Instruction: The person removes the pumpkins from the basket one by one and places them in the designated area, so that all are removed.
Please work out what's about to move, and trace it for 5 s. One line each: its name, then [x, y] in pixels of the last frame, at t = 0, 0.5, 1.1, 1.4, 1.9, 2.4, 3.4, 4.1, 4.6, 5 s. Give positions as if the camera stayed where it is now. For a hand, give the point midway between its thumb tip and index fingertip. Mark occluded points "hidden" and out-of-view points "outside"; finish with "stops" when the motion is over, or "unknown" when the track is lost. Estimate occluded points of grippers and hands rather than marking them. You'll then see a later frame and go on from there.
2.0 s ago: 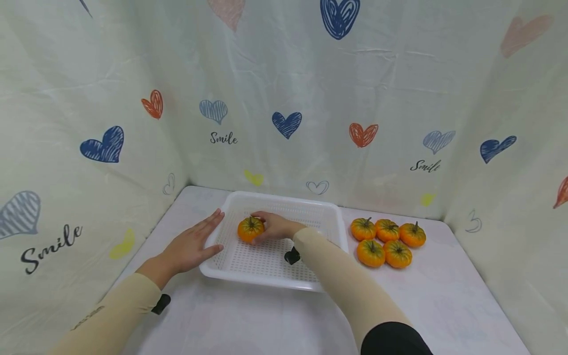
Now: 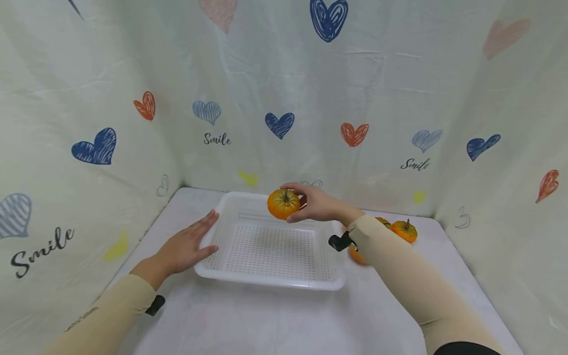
small orange pumpkin: [283, 204] [332, 212] [370, 229] [382, 234] [404, 237] [415, 241] [424, 248] [419, 253] stops
right hand: [281, 206] [330, 214] [368, 231] [381, 235] [405, 239] [415, 243] [426, 250] [423, 253] stops

